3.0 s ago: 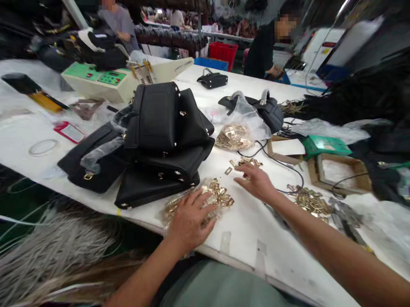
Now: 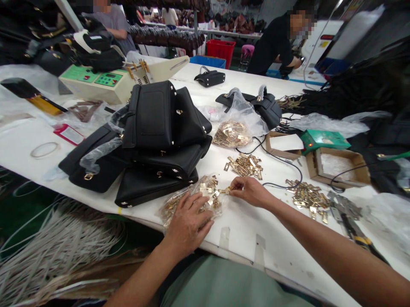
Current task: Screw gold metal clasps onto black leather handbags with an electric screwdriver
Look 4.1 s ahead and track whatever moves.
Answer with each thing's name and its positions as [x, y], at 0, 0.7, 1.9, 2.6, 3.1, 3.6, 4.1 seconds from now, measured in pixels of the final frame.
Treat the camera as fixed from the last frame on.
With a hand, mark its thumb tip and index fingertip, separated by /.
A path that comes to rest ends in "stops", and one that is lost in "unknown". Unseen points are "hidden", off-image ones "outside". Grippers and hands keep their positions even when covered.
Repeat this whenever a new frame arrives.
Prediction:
left hand: [210, 221]/[215, 216] [207, 223]/[212, 215] [209, 222]/[213, 213] [209, 222]/[213, 212] [208, 221]/[213, 213] [208, 222]/[213, 213] [207, 218]/[209, 205]
right hand: [231, 194]/[233, 193] [235, 174]/[235, 167] [229, 181]/[228, 174] [222, 186]/[223, 185] [223, 197]/[217, 195] [223, 194]/[222, 193] [225, 194]/[229, 194]

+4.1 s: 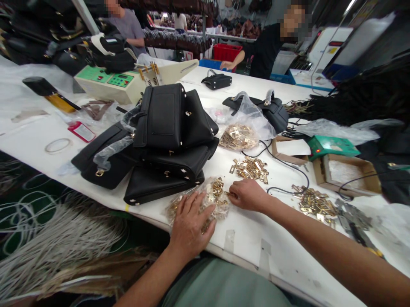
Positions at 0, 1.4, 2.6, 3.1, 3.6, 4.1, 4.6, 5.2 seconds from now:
right hand: [231, 196]/[235, 196] [218, 188]/[218, 186] [247, 169]/[250, 163] [224, 181]/[223, 185] [245, 167]/[247, 164] [221, 188]/[220, 183] [241, 187]/[241, 188] [222, 190]/[222, 187]

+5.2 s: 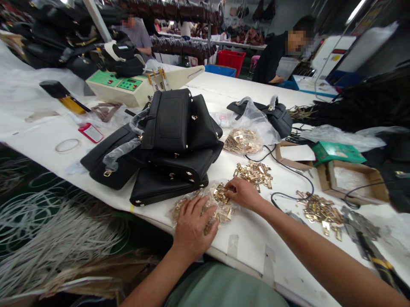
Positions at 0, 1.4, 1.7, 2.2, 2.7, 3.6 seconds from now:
clear plastic bag of gold clasps: [205, 206] [212, 232] [218, 224] [232, 202] [220, 200] [218, 200]
left hand: [215, 221]/[217, 208] [230, 186]/[220, 175] [232, 173]/[214, 157] [211, 174]/[201, 164] [190, 176]/[184, 165] [186, 173]/[182, 166]
right hand: [226, 193]/[226, 190] [231, 193]/[234, 181] [244, 182]/[244, 184] [240, 165]/[244, 167] [228, 160]/[228, 160] [237, 171]/[238, 177]

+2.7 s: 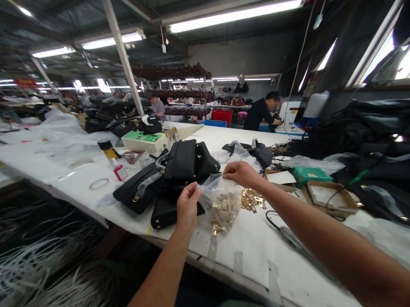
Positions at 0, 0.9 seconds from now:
right hand: [224, 177]/[224, 178] [233, 189]/[234, 193]

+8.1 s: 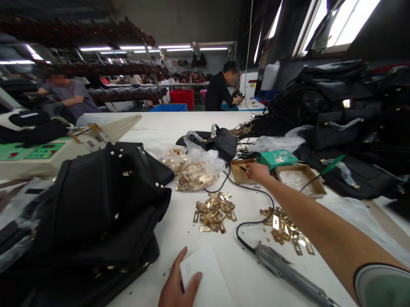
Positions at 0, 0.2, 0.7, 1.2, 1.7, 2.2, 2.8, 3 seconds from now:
white paper slip: [205, 276] [210, 292] outside outside outside outside outside outside
black pen: [245, 168] [246, 159] [223, 299] [212, 296] [208, 293] [209, 293] [210, 292] outside
left hand: [192, 268]/[185, 249] [197, 269]/[187, 245] outside/[210, 306] outside/[211, 302] outside/[210, 299] outside/[211, 298] outside/[211, 300] outside/[211, 303]
right hand: [250, 171]/[248, 167] [250, 163]/[248, 155] [215, 290]/[214, 273] [201, 279]/[205, 275] [199, 279]/[204, 279] [200, 279]/[204, 279] [201, 277]/[205, 278] [211, 284]/[208, 266]

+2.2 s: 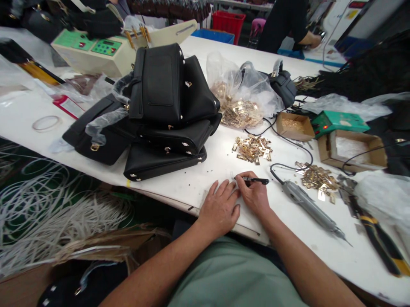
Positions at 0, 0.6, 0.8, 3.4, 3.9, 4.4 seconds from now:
white paper slip: [240, 211] [241, 210] [248, 207] [398, 185] outside outside
black pen: [252, 180] [253, 180] [266, 191] [405, 204] outside outside
crumpled white plastic bag: [385, 196] [385, 196] [385, 196] [385, 196] [322, 172] [311, 183]
right hand: [238, 176]/[238, 180] [240, 176]/[240, 179] [249, 180]/[245, 172] [405, 201]/[391, 185] [343, 189]/[350, 175] [386, 206]/[368, 203]

